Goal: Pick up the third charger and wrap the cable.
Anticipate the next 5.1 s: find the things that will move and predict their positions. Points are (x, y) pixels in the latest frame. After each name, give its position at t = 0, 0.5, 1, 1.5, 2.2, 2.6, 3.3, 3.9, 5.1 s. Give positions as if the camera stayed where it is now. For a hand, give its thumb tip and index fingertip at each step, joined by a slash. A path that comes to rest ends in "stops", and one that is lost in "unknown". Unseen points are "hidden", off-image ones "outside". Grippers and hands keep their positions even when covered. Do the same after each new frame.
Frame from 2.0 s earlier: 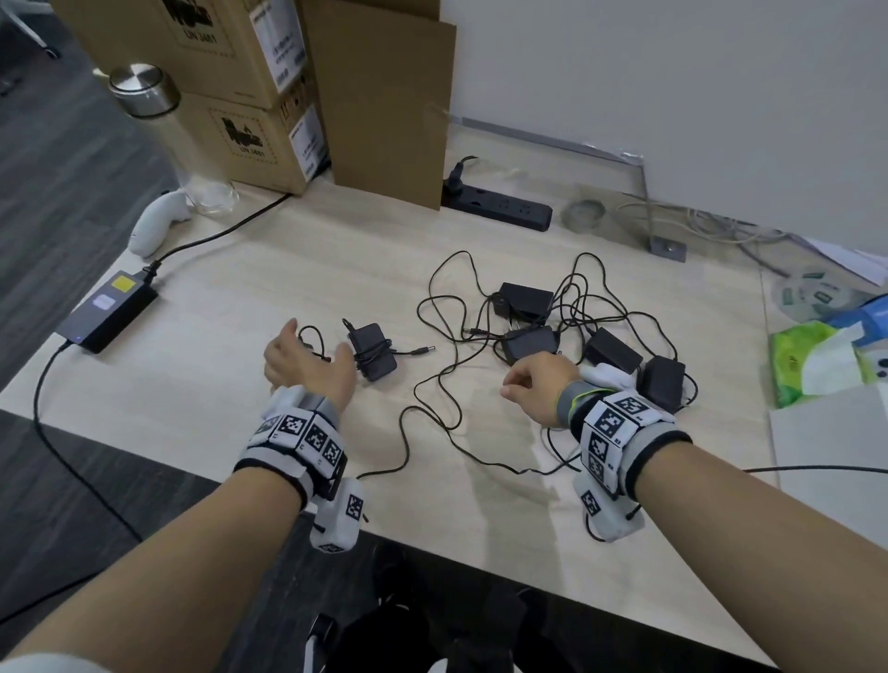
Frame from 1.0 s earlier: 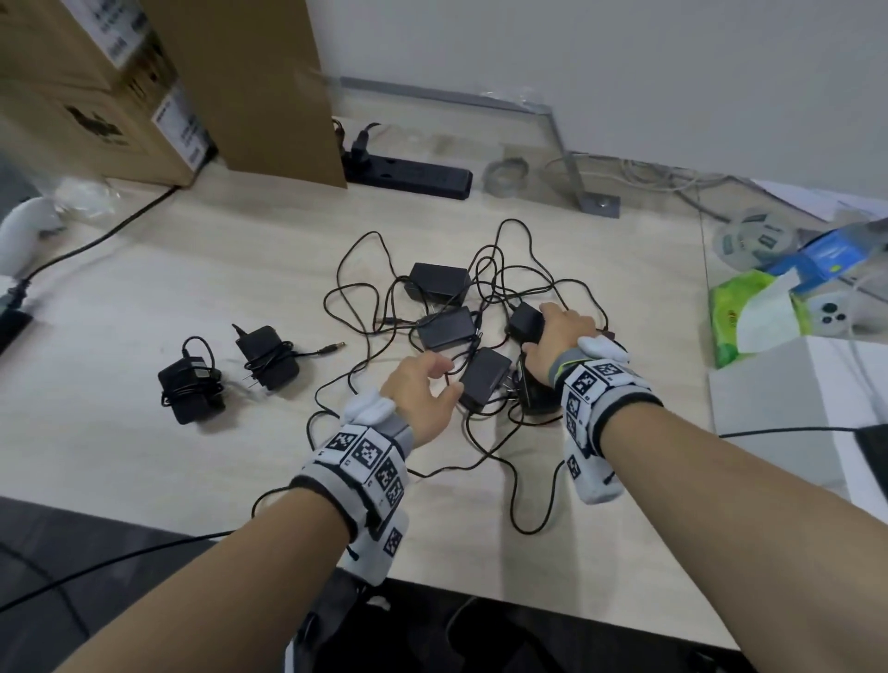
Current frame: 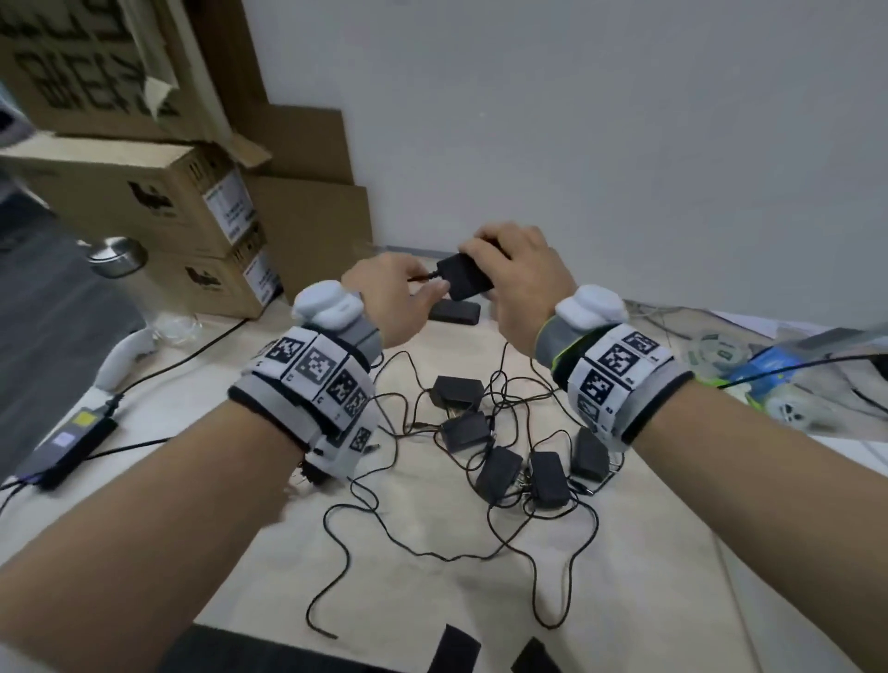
black charger with white label: (465, 275) (402, 242) (356, 250) (416, 322) (416, 299) (398, 287) (397, 309) (403, 288) (404, 328)
left hand: (443, 276)/(429, 278) (405, 266)/(417, 262) (357, 274)/(350, 253) (406, 341)/(424, 316) (401, 313)/(426, 293) (361, 269)/(411, 290) (410, 317)/(395, 304) (389, 288)/(400, 276) (394, 322)/(402, 317)
right hand: (494, 294)/(464, 249) (444, 277)/(449, 203) (425, 324)/(450, 346) (432, 253)/(455, 254) (439, 290)/(444, 309) (416, 308)/(429, 321) (412, 319)/(433, 331) (429, 286)/(435, 316) (431, 263)/(448, 271)

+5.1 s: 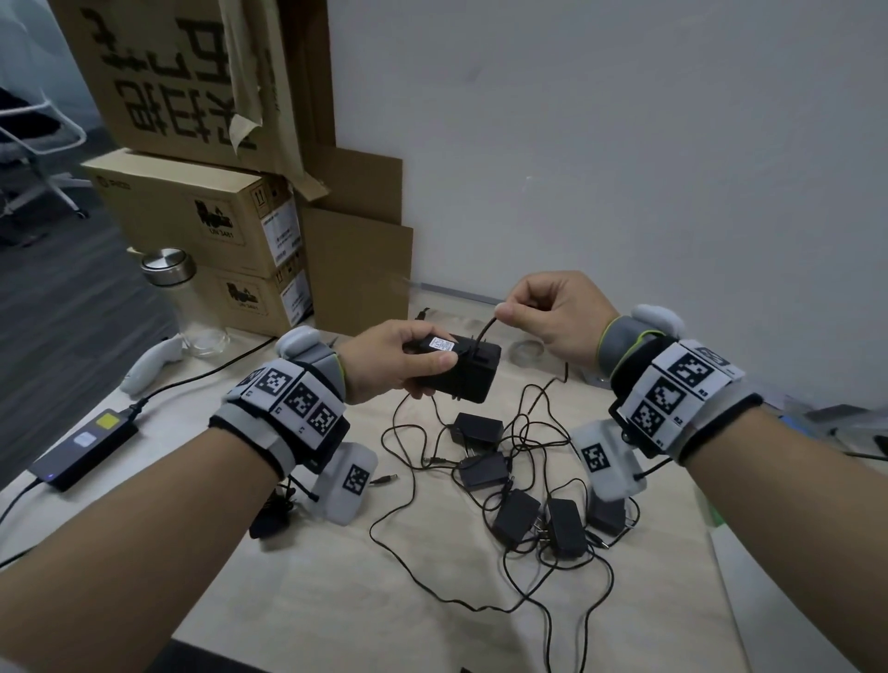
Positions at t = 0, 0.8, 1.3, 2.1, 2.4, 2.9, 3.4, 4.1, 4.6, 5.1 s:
black charger with white label: (461, 366) (436, 320) (452, 364) (438, 330) (434, 351) (463, 369) (452, 339) (460, 340) (462, 338) (458, 331)
left hand: (453, 359)/(457, 355) (438, 321)/(428, 312) (440, 364)/(447, 347) (435, 323)/(426, 327) (442, 346)/(422, 342) (464, 358)/(469, 340) (445, 333)/(464, 329) (450, 334)/(460, 315) (457, 335)/(459, 305) (443, 321)/(450, 304)
right hand: (494, 309)/(509, 319) (456, 380)/(449, 398) (486, 317)/(500, 334) (461, 380)/(451, 395) (466, 347)/(473, 369) (488, 309)/(498, 322) (489, 313)/(488, 326) (509, 311)/(496, 312) (486, 316)/(482, 311) (522, 325)/(528, 290)

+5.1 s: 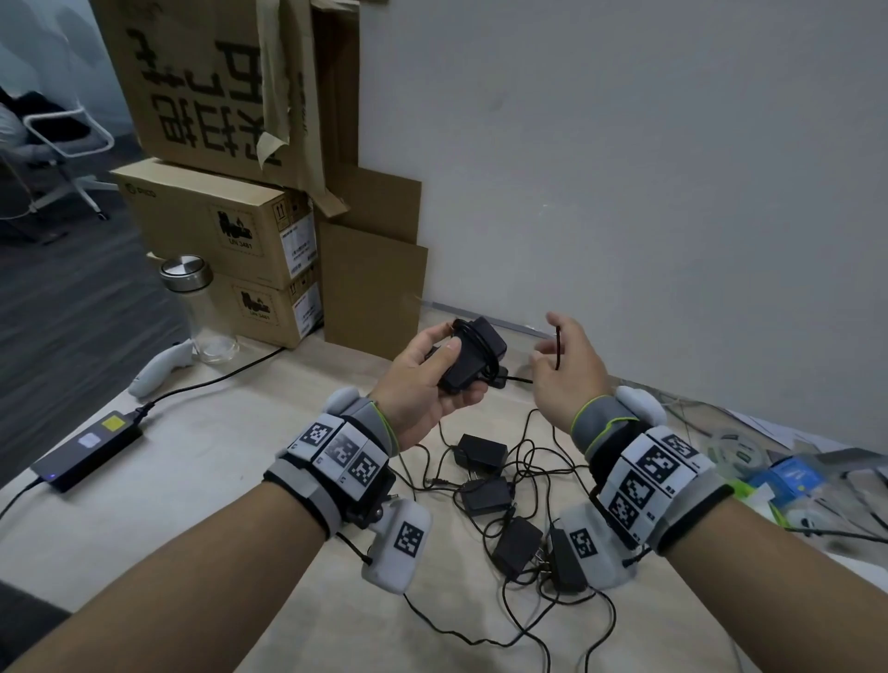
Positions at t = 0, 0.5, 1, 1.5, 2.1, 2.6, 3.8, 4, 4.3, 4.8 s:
black charger with white label: (470, 354) (463, 342) (469, 341) (476, 329) (477, 341) (470, 342) (454, 389) (443, 411) (416, 400) (418, 391)
left hand: (456, 344)/(463, 327) (461, 336)/(450, 313) (471, 361)/(483, 327) (490, 351)/(492, 304) (497, 363)/(472, 330) (485, 361)/(460, 328) (469, 409)/(459, 365) (463, 427)/(454, 387) (427, 409)/(418, 384) (430, 394)/(425, 375)
right hand: (534, 352)/(541, 317) (497, 347)/(484, 346) (502, 338)/(485, 329) (493, 354)/(485, 348) (509, 345)/(495, 341) (513, 347)/(496, 342) (463, 381)/(449, 364) (448, 372)/(446, 379) (460, 373)/(459, 371) (448, 385)/(443, 384)

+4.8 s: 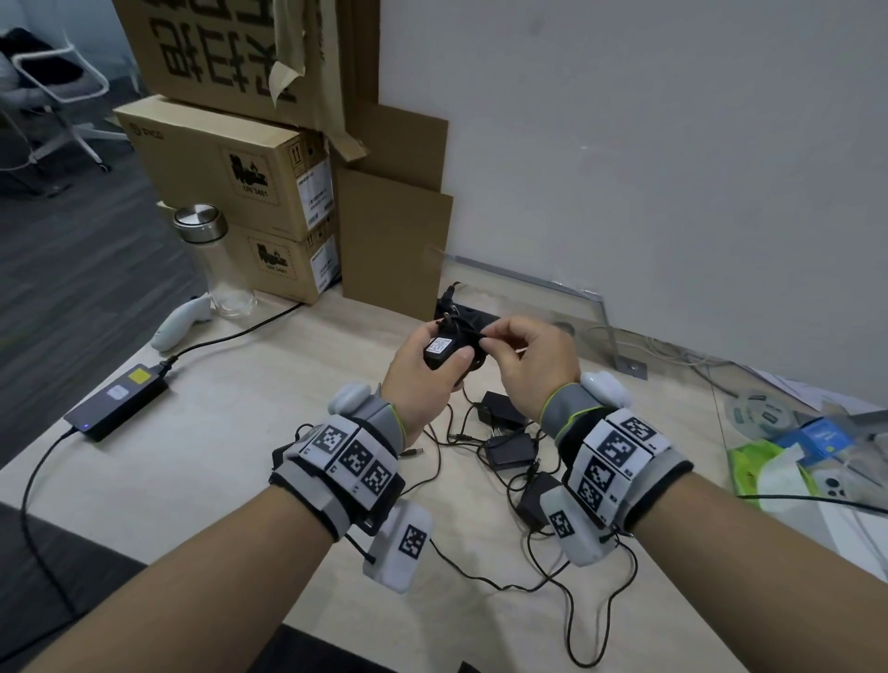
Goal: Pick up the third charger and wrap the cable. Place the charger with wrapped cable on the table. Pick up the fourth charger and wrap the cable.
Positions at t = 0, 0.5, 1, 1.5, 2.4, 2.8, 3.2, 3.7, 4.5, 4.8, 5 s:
black charger with white label: (451, 346) (452, 350) (455, 383) (402, 456) (344, 504) (340, 513) stops
black charger with white label: (536, 500) (536, 500) (536, 500) (536, 500) (536, 500) (536, 500) (536, 500) (555, 500) (553, 389) (523, 305) (476, 244)
left hand: (465, 348)/(458, 329) (472, 364)/(458, 334) (469, 395)/(466, 361) (416, 474)/(411, 437) (329, 503)/(304, 492) (451, 507)/(438, 479) (511, 525)/(500, 494) (554, 533)/(522, 485) (551, 406)/(532, 397) (520, 320)/(521, 325) (469, 249)/(484, 272)
right hand: (484, 339)/(479, 338) (464, 347)/(472, 334) (452, 353)/(455, 344) (406, 423)/(405, 423) (456, 499)/(457, 489) (492, 508)/(492, 488) (553, 534)/(561, 497) (587, 533)/(599, 497) (534, 461)/(539, 460) (535, 430)/(541, 448) (564, 408)/(557, 424)

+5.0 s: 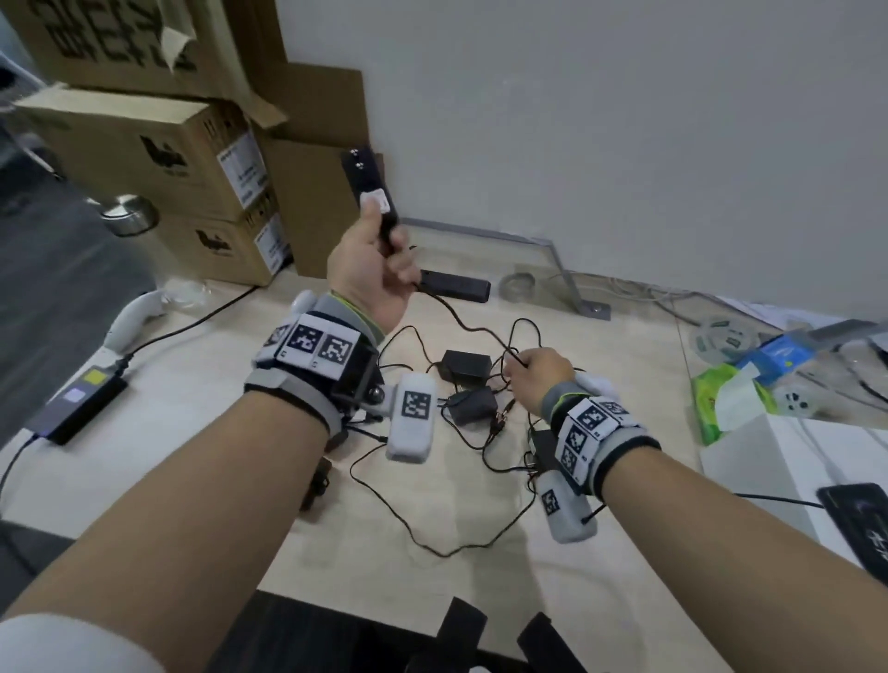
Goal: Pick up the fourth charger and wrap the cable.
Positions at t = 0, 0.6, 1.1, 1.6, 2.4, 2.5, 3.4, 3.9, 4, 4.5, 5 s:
black charger with white label: (369, 191) (380, 245) (421, 239) (414, 271) (421, 320) (428, 327) (414, 315) (425, 337) (422, 310) (392, 284) (412, 354)
left hand: (371, 199)/(392, 222) (386, 259)/(370, 252) (413, 242)/(431, 254) (408, 281)/(409, 258) (423, 317)/(439, 299) (426, 327)/(449, 304) (420, 319)/(417, 287) (417, 349)/(434, 310) (414, 331)/(428, 295) (393, 299)/(380, 267) (400, 362)/(417, 326)
right hand: (508, 355)/(505, 371) (516, 185)/(537, 221) (419, 364)/(424, 345) (462, 297)/(481, 315) (435, 308)/(461, 286) (435, 297)/(458, 285) (431, 314)/(451, 326) (457, 289)/(470, 312) (460, 308)/(466, 331) (399, 356)/(425, 372) (440, 283)/(456, 300)

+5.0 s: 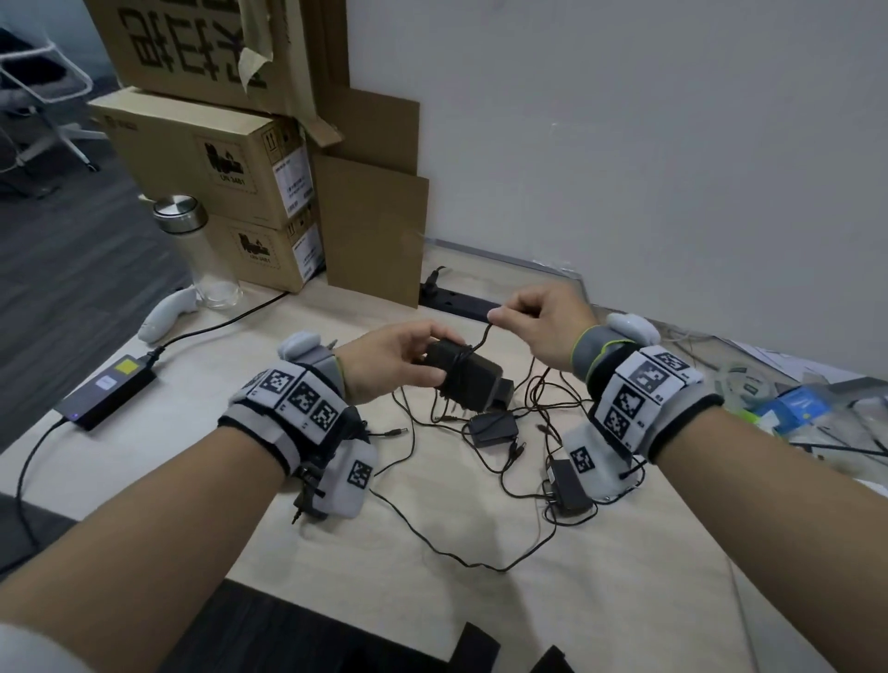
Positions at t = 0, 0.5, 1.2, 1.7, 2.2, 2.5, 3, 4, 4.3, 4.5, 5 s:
black charger with white label: (463, 375) (442, 303) (439, 369) (425, 311) (428, 341) (435, 345) (437, 330) (439, 320) (434, 325) (430, 334) (387, 400)
left hand: (443, 380)/(462, 347) (433, 321)/(423, 292) (426, 376)/(439, 341) (415, 332)/(409, 304) (423, 355)/(417, 302) (441, 368)/(444, 319) (461, 348)/(449, 320) (461, 334)/(443, 302) (461, 337)/(455, 316) (459, 344)/(452, 324) (406, 413)/(390, 387)
right hand: (488, 309)/(502, 326) (451, 384)/(449, 404) (477, 321)/(487, 342) (455, 352)/(447, 373) (446, 340)/(461, 356) (446, 332)/(465, 336) (454, 316)/(454, 308) (466, 312)/(462, 316) (450, 327)/(442, 309) (446, 334)/(440, 329) (398, 385)/(396, 379)

